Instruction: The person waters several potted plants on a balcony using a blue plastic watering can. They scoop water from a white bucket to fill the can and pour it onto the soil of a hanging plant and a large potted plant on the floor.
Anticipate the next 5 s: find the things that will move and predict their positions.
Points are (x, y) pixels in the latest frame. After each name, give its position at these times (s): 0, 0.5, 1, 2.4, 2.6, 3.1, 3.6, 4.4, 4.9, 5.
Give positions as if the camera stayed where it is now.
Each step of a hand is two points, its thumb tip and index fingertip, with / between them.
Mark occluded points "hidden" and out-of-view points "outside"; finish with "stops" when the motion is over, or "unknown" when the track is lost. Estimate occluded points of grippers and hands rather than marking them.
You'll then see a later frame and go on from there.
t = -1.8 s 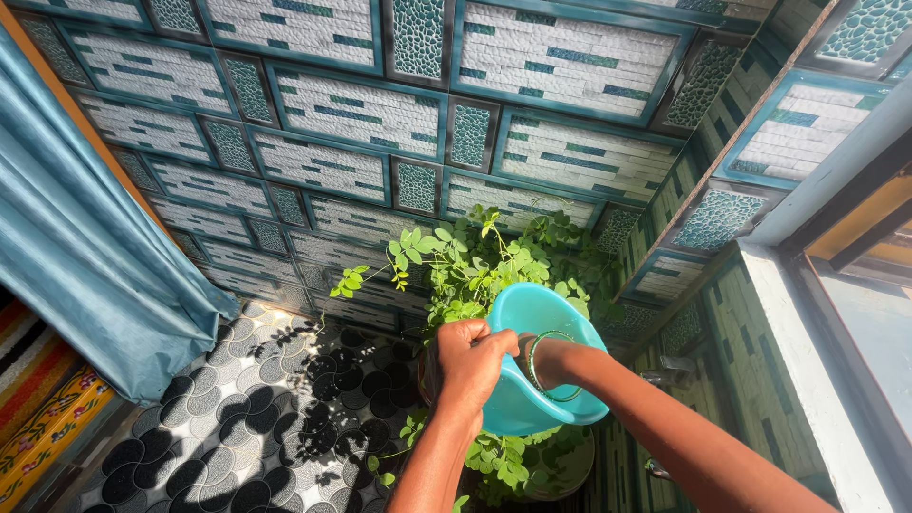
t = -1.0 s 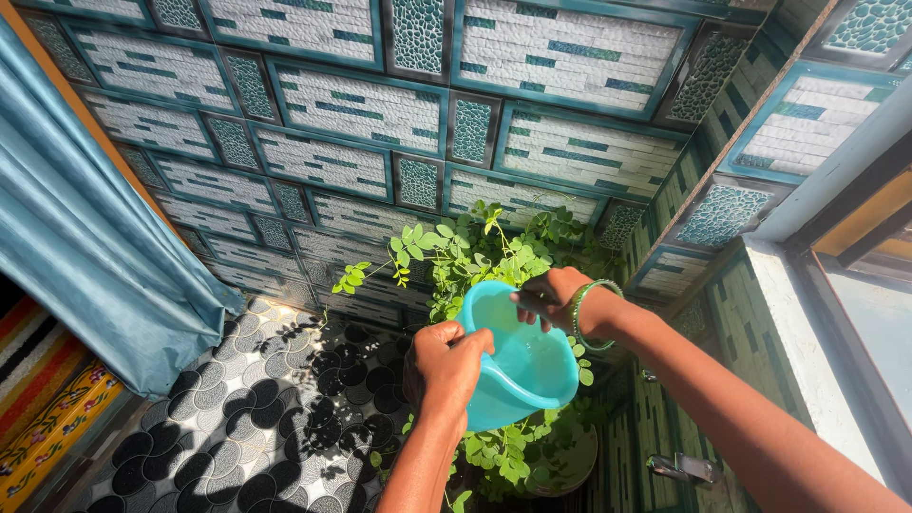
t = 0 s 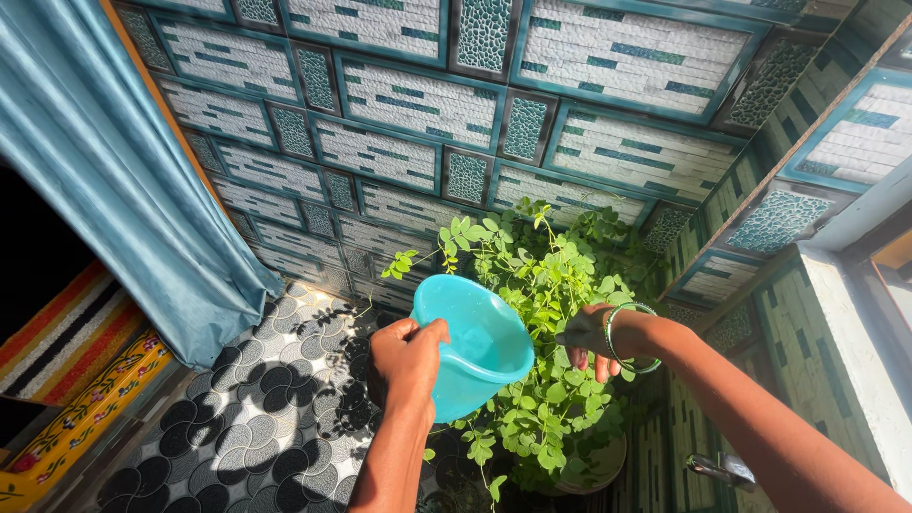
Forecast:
turquoise plastic mug: (470, 348) (513, 360) (507, 356) (490, 329) (483, 313) (439, 269) (366, 261) (192, 327) outside outside
left hand: (444, 333)/(426, 348) (477, 352)/(454, 365) (471, 348)/(451, 360) (471, 309)/(445, 309) (457, 290)/(449, 308) (379, 213)/(375, 230) (299, 212)/(295, 206) (34, 307)/(52, 270) outside outside
right hand: (560, 340)/(579, 364) (498, 389)/(499, 382) (544, 295)/(570, 314) (501, 350)/(507, 341) (485, 358)/(514, 345) (446, 290)/(495, 293) (377, 285)/(412, 259) (228, 367)/(293, 310) (34, 450)/(144, 364) outside/(74, 387)

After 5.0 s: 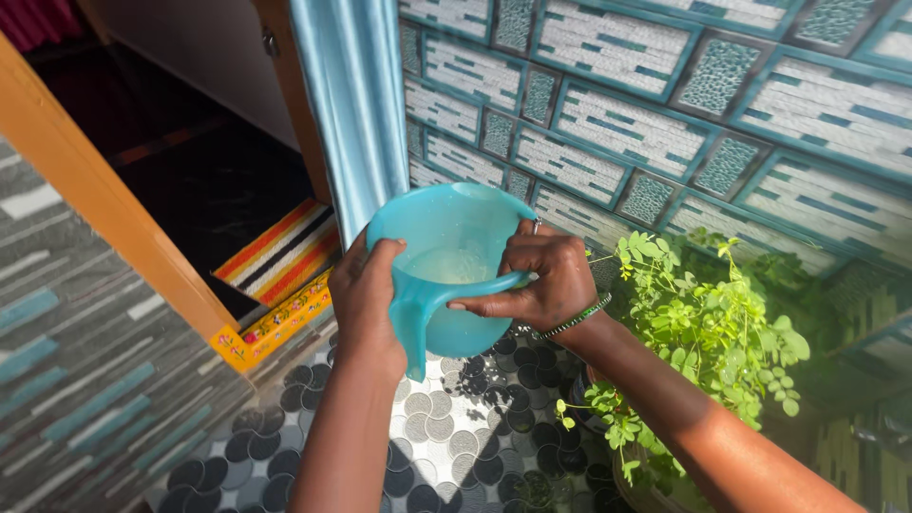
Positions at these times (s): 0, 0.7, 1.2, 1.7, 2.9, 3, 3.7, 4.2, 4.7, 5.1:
turquoise plastic mug: (449, 271) (383, 175) (344, 90) hidden hidden hidden hidden hidden hidden hidden
left hand: (398, 238)/(401, 211) (230, 46)/(304, 32) unknown
right hand: (463, 309)/(503, 286) (376, 296)/(497, 216) (347, 287)/(602, 147) unknown

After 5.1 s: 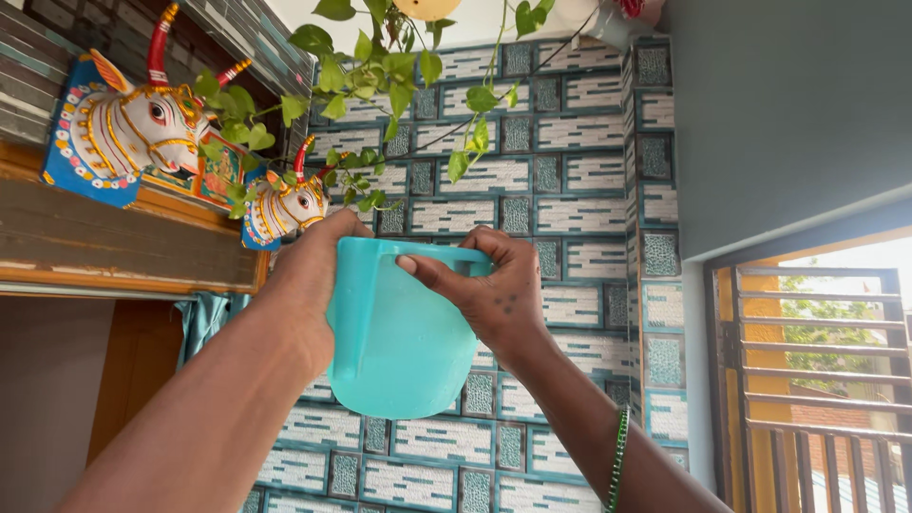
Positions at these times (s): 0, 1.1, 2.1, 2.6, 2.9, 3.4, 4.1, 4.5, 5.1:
turquoise plastic mug: (403, 328) (340, 278) (338, 248) (283, 199) (305, 184) (283, 213) (212, 261) (196, 259) (318, 240)
left hand: (361, 231)/(368, 249) (249, 228)/(262, 269) (351, 302)/(326, 281) (316, 243)/(261, 241) (333, 226)/(261, 240) (312, 252)/(237, 252) (231, 296)/(196, 289) (216, 293)/(187, 285) (334, 273)/(307, 268)
right hand: (405, 263)/(447, 285) (344, 200)/(390, 226) (333, 176)/(380, 190) (335, 231)/(397, 147) (344, 249)/(381, 154) (319, 309)/(352, 170) (251, 345)/(266, 217) (236, 344)/(248, 214) (335, 325)/(364, 195)

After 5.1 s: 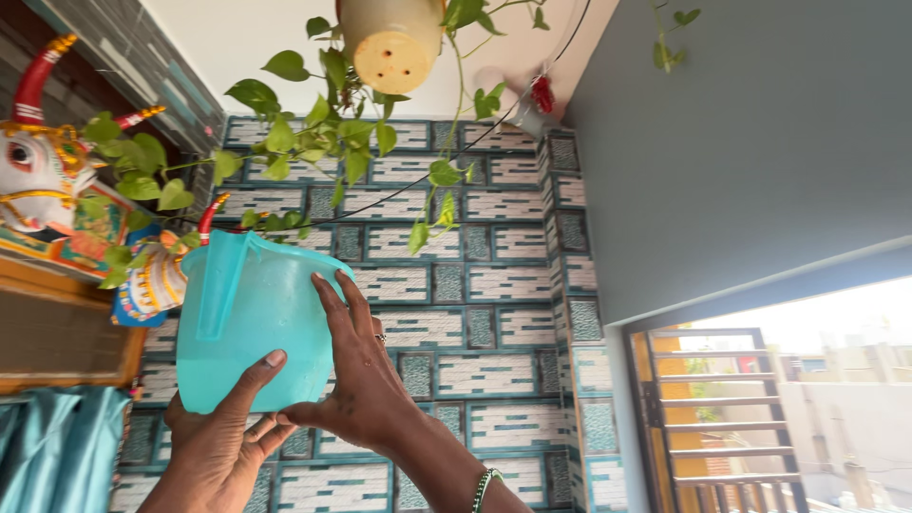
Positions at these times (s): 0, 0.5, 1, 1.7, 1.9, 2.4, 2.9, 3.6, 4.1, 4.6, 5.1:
turquoise plastic mug: (259, 325) (341, 294) (368, 281) (381, 242) (379, 238) (336, 227) (273, 244) (281, 250) (287, 264) (320, 246) (253, 286)
left hand: (278, 362)/(239, 354) (363, 330)/(321, 327) (399, 324)/(354, 318) (427, 280)/(338, 291) (427, 272)/(353, 279) (380, 271)/(285, 275) (323, 290)/(247, 275) (334, 294)/(222, 296) (338, 300)/(235, 305) (361, 292)/(263, 288) (294, 334)/(202, 343)
right hand: (282, 428)/(319, 275) (368, 387)/(392, 244) (398, 370)/(420, 231) (421, 327)/(445, 184) (422, 325)/(445, 180) (433, 288)/(441, 156) (449, 261)/(440, 175) (455, 244)/(450, 183) (457, 250)/(446, 197) (442, 250)/(430, 196) (420, 274)/(400, 215)

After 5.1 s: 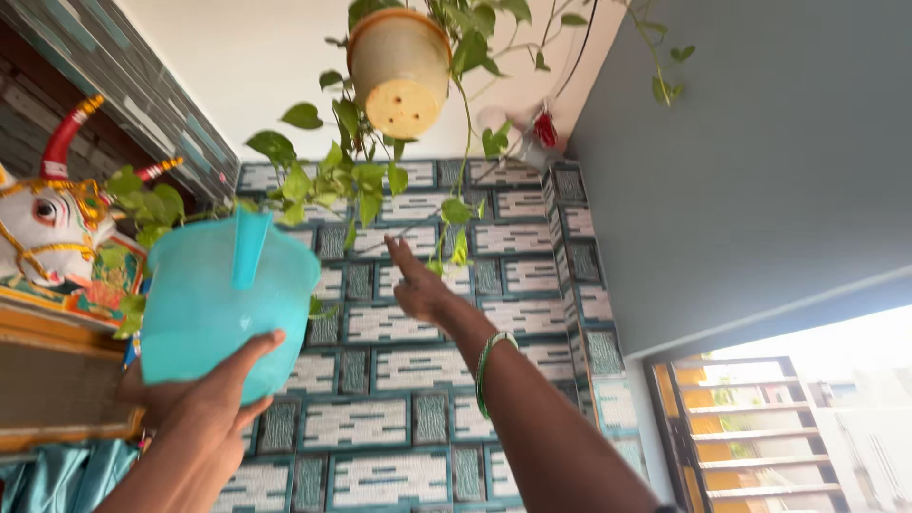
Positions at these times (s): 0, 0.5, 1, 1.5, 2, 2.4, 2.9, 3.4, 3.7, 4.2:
turquoise plastic mug: (228, 306) (185, 329) (241, 332) (291, 338) (305, 327) (281, 323) (255, 321) (222, 185) (239, 186) (311, 133)
left hand: (268, 356)/(172, 367) (231, 370)/(136, 371) (278, 356)/(226, 342) (331, 380)/(299, 343) (345, 358)/(295, 318) (317, 361)/(272, 314) (292, 360)/(258, 316) (259, 209)/(198, 226) (289, 201)/(245, 218) (324, 135)/(305, 167)
right hand: (407, 297)/(386, 237) (396, 299)/(374, 244) (425, 303)/(402, 251) (461, 302)/(440, 247) (437, 285)/(410, 224) (391, 251)/(366, 184) (377, 241)/(346, 162) (426, 247)/(400, 177) (404, 226)/(410, 157) (322, 223)/(388, 128)

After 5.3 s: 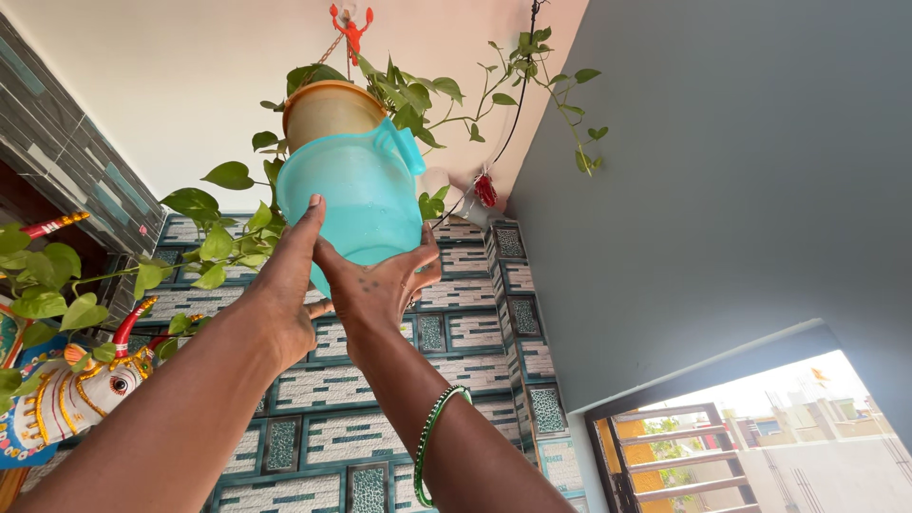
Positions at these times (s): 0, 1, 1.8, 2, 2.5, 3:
turquoise plastic mug: (352, 208) (379, 156) (384, 156) (385, 162) (380, 123) (378, 90)
left hand: (317, 194)/(307, 224) (239, 406)/(201, 389) (273, 428)/(247, 389) (269, 419)/(244, 381) (205, 432)/(181, 387) (179, 440)/(163, 391)
right hand: (304, 240)/(425, 227) (354, 173)/(459, 169) (361, 177)/(447, 161) (364, 181)/(446, 164) (358, 143)/(437, 116) (356, 111)/(439, 74)

